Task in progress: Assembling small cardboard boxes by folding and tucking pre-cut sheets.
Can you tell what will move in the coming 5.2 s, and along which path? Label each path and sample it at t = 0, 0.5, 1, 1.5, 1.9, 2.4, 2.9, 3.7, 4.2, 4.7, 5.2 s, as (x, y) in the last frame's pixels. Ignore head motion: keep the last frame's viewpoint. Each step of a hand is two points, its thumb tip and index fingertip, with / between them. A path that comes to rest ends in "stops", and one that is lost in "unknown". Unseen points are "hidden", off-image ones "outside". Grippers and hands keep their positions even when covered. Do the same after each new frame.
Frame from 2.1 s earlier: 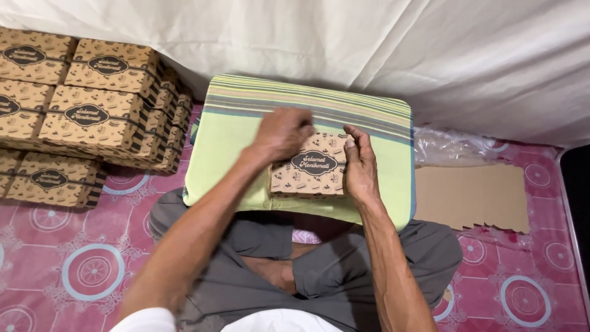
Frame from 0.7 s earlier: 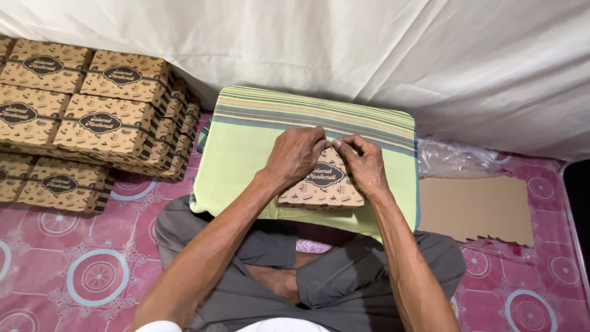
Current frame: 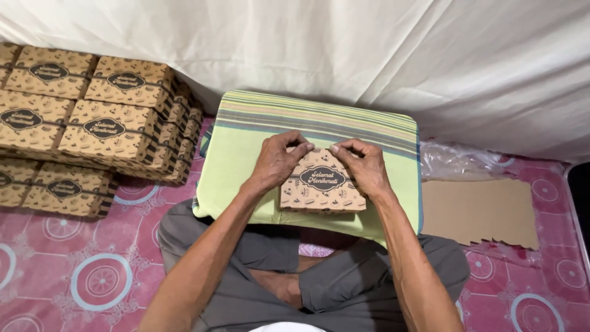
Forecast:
printed cardboard box: (323, 178) (322, 179) (323, 178) (323, 178) (323, 177) (322, 176) (320, 177) (320, 177) (321, 177) (317, 174) (165, 193)
left hand: (309, 147)/(308, 151) (312, 149)/(310, 150) (313, 146)/(311, 149) (308, 147)/(308, 152) (296, 138)/(304, 151) (289, 162)/(286, 183) (318, 147)/(316, 148) (318, 146)/(317, 150) (298, 145)/(301, 148) (286, 210)/(274, 190) (156, 213)/(135, 203)
right hand: (331, 152)/(332, 151) (328, 151)/(329, 150) (328, 149)/(330, 148) (327, 151)/(330, 148) (329, 149)/(331, 149) (330, 150)/(331, 150) (329, 149)/(330, 149) (332, 147)/(333, 156) (334, 147)/(335, 154) (339, 190)/(345, 165) (225, 256)/(231, 214)

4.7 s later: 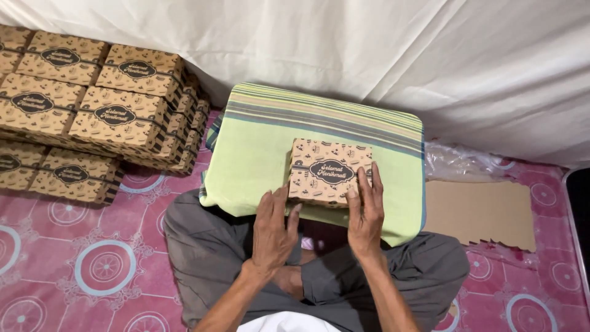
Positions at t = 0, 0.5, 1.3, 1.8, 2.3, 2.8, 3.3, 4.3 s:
printed cardboard box: (331, 172) (198, 177) (135, 197) (140, 180) (156, 175) stops
pre-cut cardboard sheet: (476, 213) (476, 213) (476, 213) (476, 213) (476, 213) (476, 213) (493, 215) (501, 207)
left hand: (299, 205)/(288, 184) (175, 200)/(154, 190) (113, 209)/(97, 202) (131, 194)/(120, 206) (136, 185)/(136, 198) (299, 159)/(291, 168) (309, 153)/(301, 160) (308, 157)/(301, 162)
right hand: (352, 188)/(360, 164) (241, 244)/(251, 203) (270, 227)/(269, 206) (285, 236)/(282, 215) (502, 228)/(506, 220) (416, 230)/(439, 217) (449, 229)/(450, 222) (451, 225)/(453, 217)

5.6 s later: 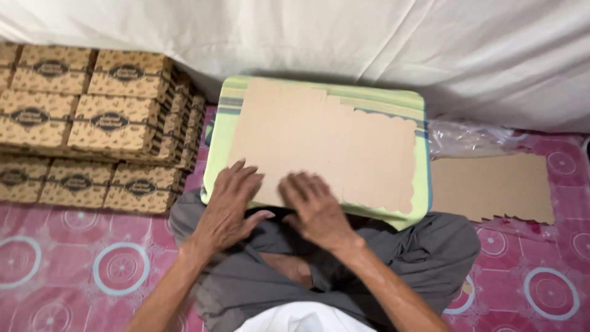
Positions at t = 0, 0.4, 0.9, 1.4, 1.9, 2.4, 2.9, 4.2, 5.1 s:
pre-cut cardboard sheet: (324, 148) (327, 151) (334, 155) (334, 156) (331, 160) (331, 158) (327, 153) stops
left hand: (271, 213)/(261, 175) (257, 211)/(260, 178) (260, 195)/(267, 186) (260, 179)/(263, 150) (267, 207)/(275, 190) (243, 207)/(252, 186) (239, 206)/(237, 183) (316, 193)/(308, 178) (302, 193)/(299, 175)
right hand: (286, 219)/(283, 181) (306, 199)/(298, 189) (314, 196)/(309, 190) (301, 179)/(292, 176) (290, 214)/(280, 194) (324, 212)/(311, 191) (332, 213)/(319, 190) (337, 199)/(341, 178) (347, 208)/(350, 183)

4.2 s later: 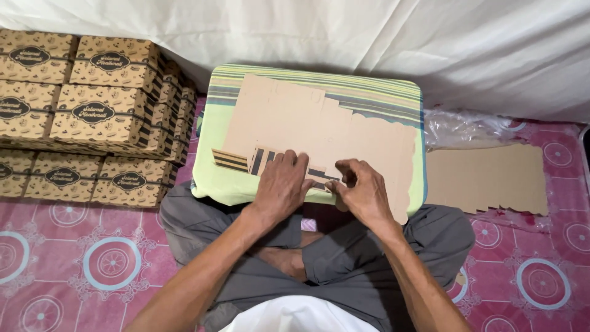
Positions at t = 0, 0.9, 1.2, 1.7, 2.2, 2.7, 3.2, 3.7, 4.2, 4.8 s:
pre-cut cardboard sheet: (319, 144) (317, 141) (319, 143) (310, 134) stops
left hand: (311, 181)/(302, 166) (297, 181)/(293, 163) (297, 177)/(292, 165) (328, 191)/(329, 175) (331, 180)/(330, 158) (333, 184)/(331, 155) (325, 182)/(331, 156) stops
right hand: (332, 187)/(337, 165) (342, 196)/(345, 170) (359, 209)/(356, 200) (353, 191)/(347, 183) (352, 187)/(360, 173) (356, 193)/(361, 174) (371, 195)/(375, 173) (392, 197)/(393, 201) (382, 195)/(401, 183) (355, 190)/(382, 163)

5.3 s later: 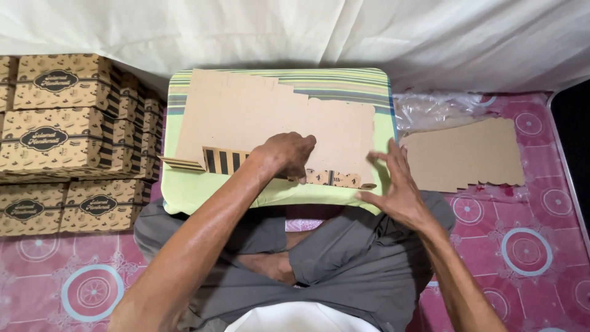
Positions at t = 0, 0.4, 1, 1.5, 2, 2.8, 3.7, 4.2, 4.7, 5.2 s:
pre-cut cardboard sheet: (277, 134) (277, 132) (289, 145) (317, 146) (318, 148) (314, 151) stops
left hand: (301, 184)/(305, 156) (302, 183)/(305, 155) (247, 111)/(243, 79) (281, 129)/(285, 93) (281, 117)/(289, 102) (270, 158)/(287, 133) (239, 111)/(240, 96) (242, 105)/(249, 94) (250, 107)/(265, 100) (243, 106)/(263, 101)
right hand: (354, 196)/(369, 155) (360, 183)/(385, 147) (342, 194)/(336, 187) (339, 169)/(333, 160) (308, 173)/(303, 145) (305, 175)/(290, 131) (281, 164)/(280, 137) (273, 168)/(266, 139) (266, 179)/(265, 140) (269, 181)/(265, 137)

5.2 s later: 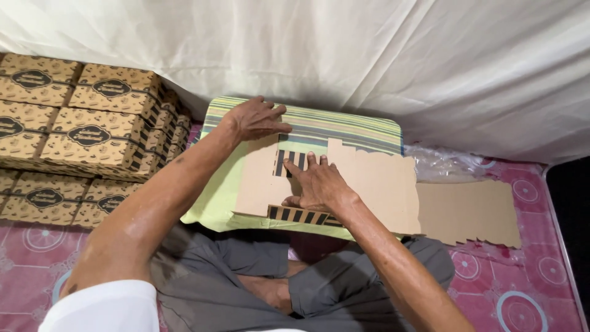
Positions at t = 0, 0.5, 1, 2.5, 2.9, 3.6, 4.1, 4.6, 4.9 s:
pre-cut cardboard sheet: (328, 183) (329, 183) (329, 183) (329, 186) (330, 186) (322, 191) (321, 195) (305, 196) (303, 197)
left hand: (266, 130)/(285, 128) (273, 128)/(274, 112) (263, 109)/(247, 96) (276, 185)/(274, 155) (278, 184)/(276, 154) (279, 154)/(257, 160) (333, 155)/(338, 151) (319, 152)/(320, 151) (318, 190)/(314, 184)
right hand: (284, 201)/(285, 160) (285, 200)/(286, 160) (285, 202)/(282, 160) (287, 202)/(290, 160) (291, 197)/(301, 161) (364, 181)/(364, 151) (359, 176)/(361, 153) (341, 167)/(341, 159) (340, 168)/(342, 161)

